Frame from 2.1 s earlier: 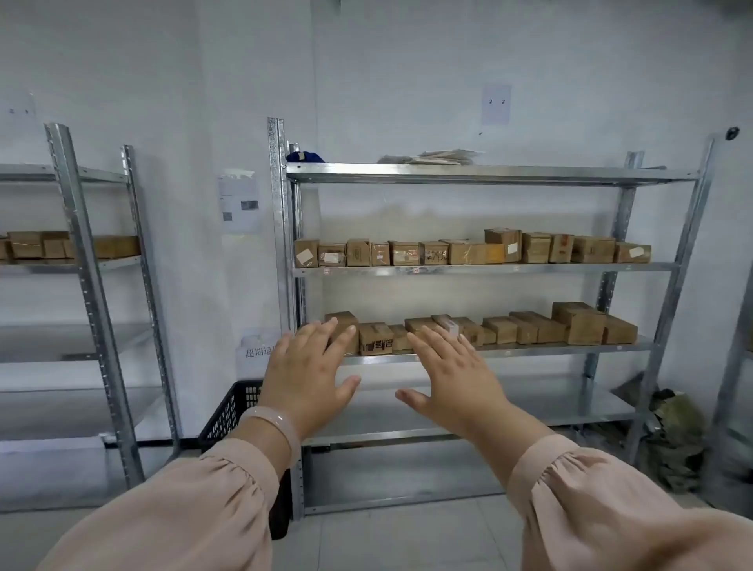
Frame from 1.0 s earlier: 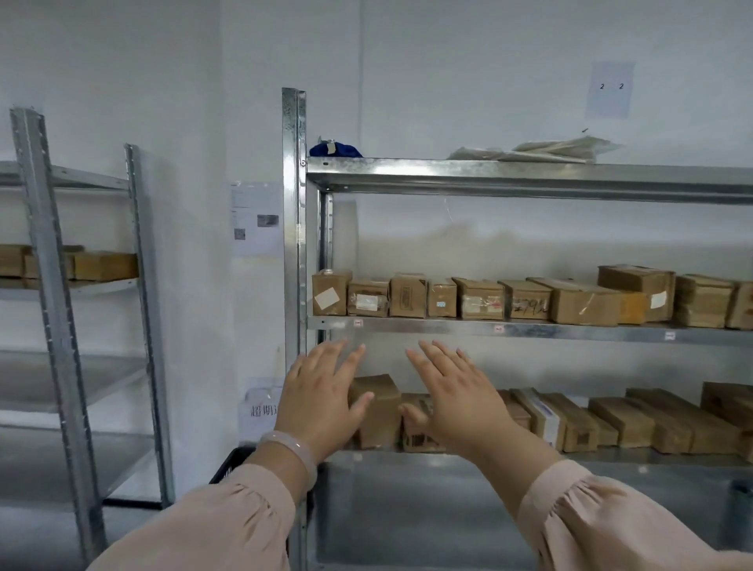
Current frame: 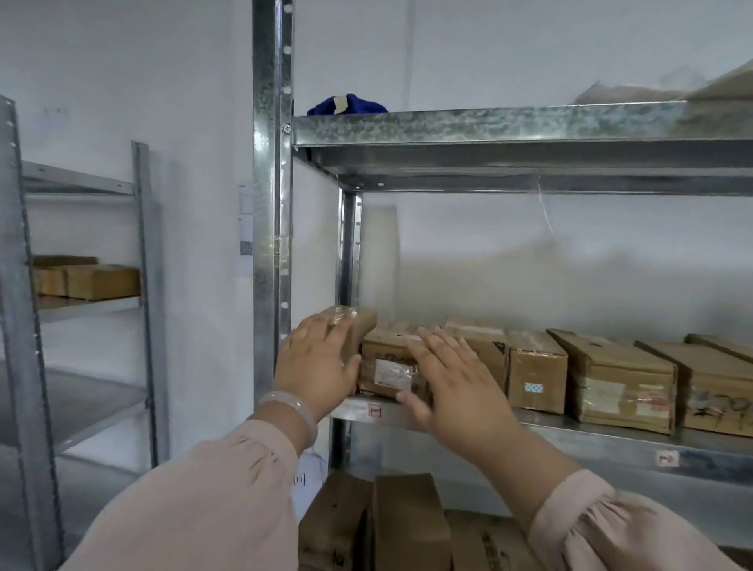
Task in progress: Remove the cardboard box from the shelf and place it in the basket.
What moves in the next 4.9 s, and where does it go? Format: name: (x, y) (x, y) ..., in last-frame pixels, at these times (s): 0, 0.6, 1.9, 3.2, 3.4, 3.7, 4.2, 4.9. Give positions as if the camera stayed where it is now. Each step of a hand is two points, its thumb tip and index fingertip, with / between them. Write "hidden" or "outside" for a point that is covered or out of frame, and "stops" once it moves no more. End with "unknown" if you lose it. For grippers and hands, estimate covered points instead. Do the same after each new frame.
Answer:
small cardboard box with pink note: (353, 330) (345, 329) (348, 501) outside outside outside outside (178, 546)
left hand: (355, 355)/(347, 315) (349, 346)/(343, 316) (290, 558)/(298, 486) outside outside outside outside outside/(183, 561)
right hand: (401, 391)/(409, 336) (380, 383)/(389, 337) (312, 557)/(352, 482) outside/(212, 562) outside/(225, 569) outside outside outside

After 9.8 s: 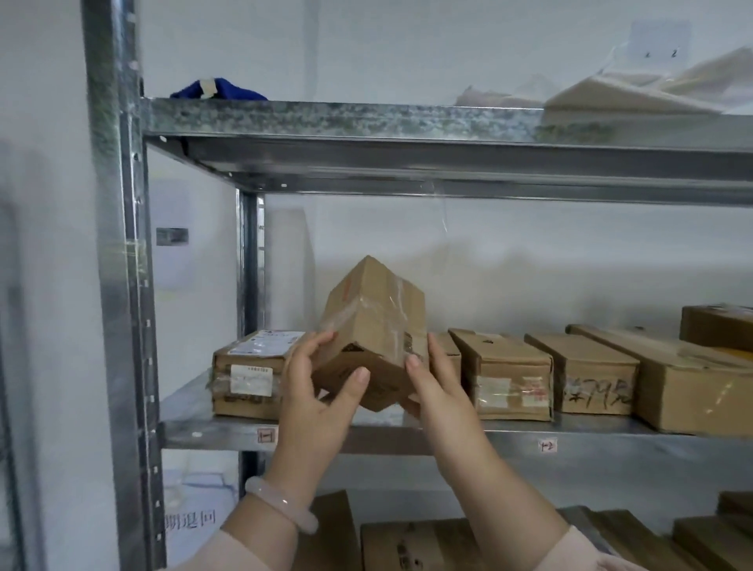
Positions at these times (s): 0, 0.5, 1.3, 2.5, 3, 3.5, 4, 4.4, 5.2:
printed cardboard box with pink note: (372, 333) (368, 348) (318, 529) outside outside outside outside outside hidden
left hand: (368, 370)/(340, 332) (329, 364)/(341, 360) outside/(264, 500) outside outside outside outside outside outside
right hand: (402, 356)/(421, 323) (403, 367)/(413, 328) outside/(339, 502) outside outside outside outside outside outside

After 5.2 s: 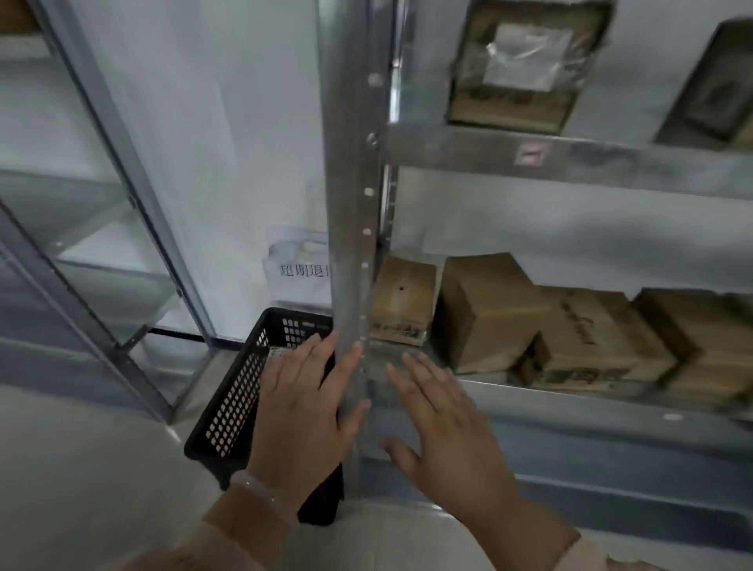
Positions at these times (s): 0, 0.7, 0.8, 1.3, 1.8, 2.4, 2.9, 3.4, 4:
small cardboard box with blue dotted sticker: (712, 88) (712, 88) (712, 88) (711, 65) (706, 17) (663, 72) (656, 70) stops
left hand: (365, 404)/(355, 348) outside outside outside outside (727, 11)/outside outside outside outside
right hand: (381, 440)/(391, 367) outside outside outside outside outside outside outside outside

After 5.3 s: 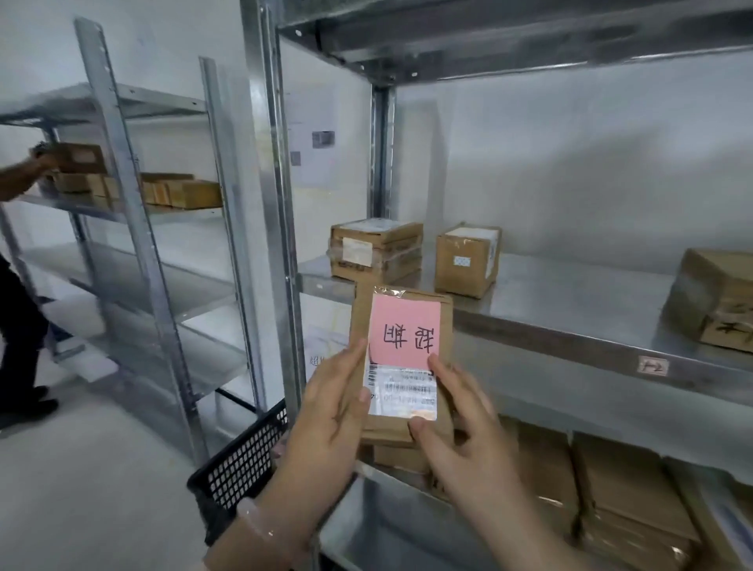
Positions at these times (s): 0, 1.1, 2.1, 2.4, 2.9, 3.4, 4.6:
tape-wrapped cardboard box with pink note: (402, 363) (190, 431) (263, 478) (262, 481) (257, 475) (257, 475) hidden
left hand: (367, 388)/(365, 339) (175, 461)/(178, 431) (248, 484)/(258, 471) (250, 490)/(259, 471) (238, 456)/(243, 433) (231, 456)/(247, 422) outside
right hand: (410, 422)/(428, 360) (189, 450)/(212, 412) (260, 463)/(276, 446) (258, 469)/(276, 453) (241, 462)/(262, 439) (236, 479)/(267, 439) outside

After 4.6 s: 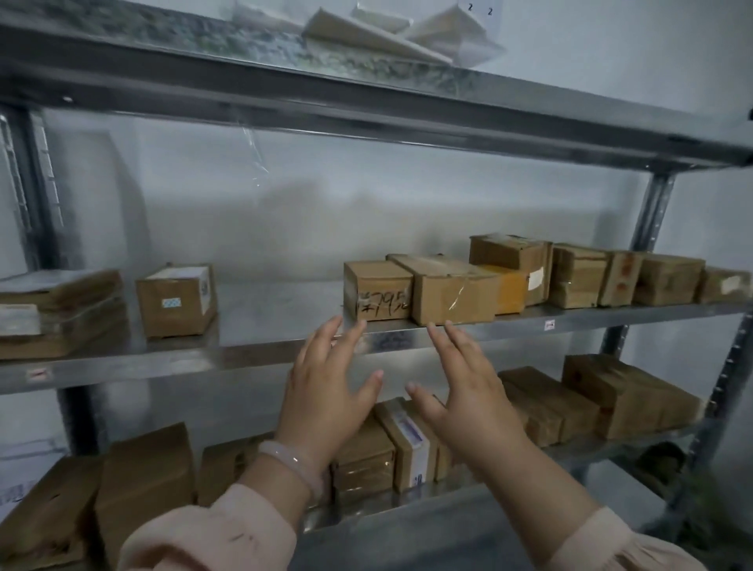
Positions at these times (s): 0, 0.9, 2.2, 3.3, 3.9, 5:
cardboard box with handwritten 79: (378, 290) (360, 273) (323, 269) (333, 287) stops
long cardboard box with blue note: (447, 288) (447, 288) (447, 288) (452, 283) (478, 240) (444, 234)
left hand: (380, 370)/(363, 317) (353, 283)/(344, 259) (305, 258)/(297, 246) (431, 267)/(428, 260) (449, 273)/(448, 242) (464, 280)/(418, 240)
right hand: (406, 381)/(433, 317) (368, 276)/(383, 241) (329, 270)/(340, 251) (496, 255)/(492, 242) (526, 247)/(512, 230) (480, 276)/(470, 247)

